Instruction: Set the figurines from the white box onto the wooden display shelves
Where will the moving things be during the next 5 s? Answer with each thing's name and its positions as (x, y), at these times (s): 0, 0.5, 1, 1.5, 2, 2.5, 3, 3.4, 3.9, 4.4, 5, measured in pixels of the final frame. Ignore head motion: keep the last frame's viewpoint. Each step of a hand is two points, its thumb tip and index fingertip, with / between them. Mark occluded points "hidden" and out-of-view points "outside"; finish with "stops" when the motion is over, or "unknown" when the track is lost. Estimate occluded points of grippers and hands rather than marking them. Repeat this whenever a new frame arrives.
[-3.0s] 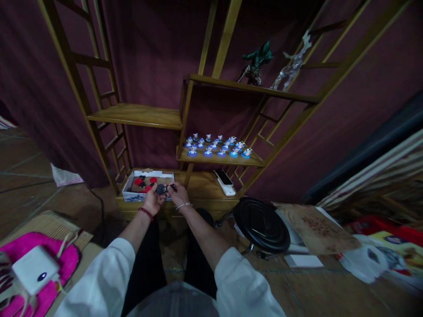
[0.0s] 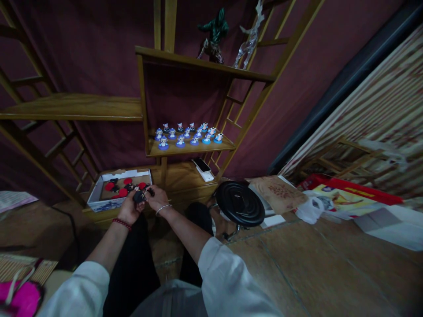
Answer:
small black figurine with dark round base: (143, 195) (139, 195) (134, 200) (134, 197) stops
left hand: (138, 191)/(140, 192) (132, 192)/(137, 195) (126, 198)/(132, 198) (127, 198)/(130, 194) (124, 198)/(130, 195) (124, 198)/(130, 196) (124, 197)/(130, 197) stops
right hand: (146, 193)/(144, 191) (143, 193)/(141, 191) (137, 199)/(135, 194) (136, 196)/(133, 192) (135, 196)/(131, 191) (135, 196)/(128, 191) (135, 196)/(128, 193) (135, 197)/(129, 193) stops

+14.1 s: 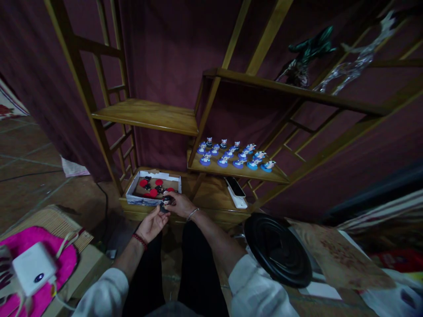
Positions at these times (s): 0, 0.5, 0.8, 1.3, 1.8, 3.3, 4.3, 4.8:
small black figurine with dark round base: (166, 203) (167, 204) (167, 205) (165, 204) (164, 203) (156, 190) stops
left hand: (161, 207)/(164, 207) (161, 207)/(164, 207) (162, 208)/(164, 208) (160, 208)/(162, 207) (160, 208)/(161, 206) (153, 195)/(155, 192) stops
right hand: (166, 208)/(162, 198) (167, 208)/(164, 202) (167, 209)/(165, 205) (166, 208)/(163, 201) (165, 208)/(162, 196) (158, 199)/(157, 188) (159, 195)/(159, 187) (159, 196)/(159, 186)

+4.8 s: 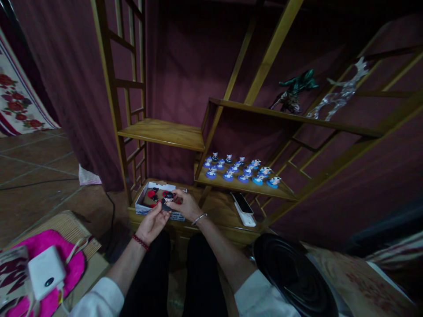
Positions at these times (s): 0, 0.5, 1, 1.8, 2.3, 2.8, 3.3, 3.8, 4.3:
small black figurine with dark round base: (167, 201) (165, 191) (162, 183) (162, 165) (163, 146) (159, 124) stops
left hand: (162, 204)/(165, 201) (161, 196)/(164, 190) (157, 185)/(161, 180) (156, 170)/(155, 166) (155, 153)/(153, 152) (155, 134)/(154, 131) (152, 131)/(152, 125) (152, 131)/(157, 128) (154, 131)/(158, 127)
right hand: (168, 205)/(168, 195) (166, 198)/(168, 188) (162, 195)/(164, 183) (160, 176)/(165, 168) (160, 157)/(167, 153) (158, 135)/(165, 133) (159, 129)/(166, 128) (158, 131)/(165, 128) (157, 131)/(163, 126)

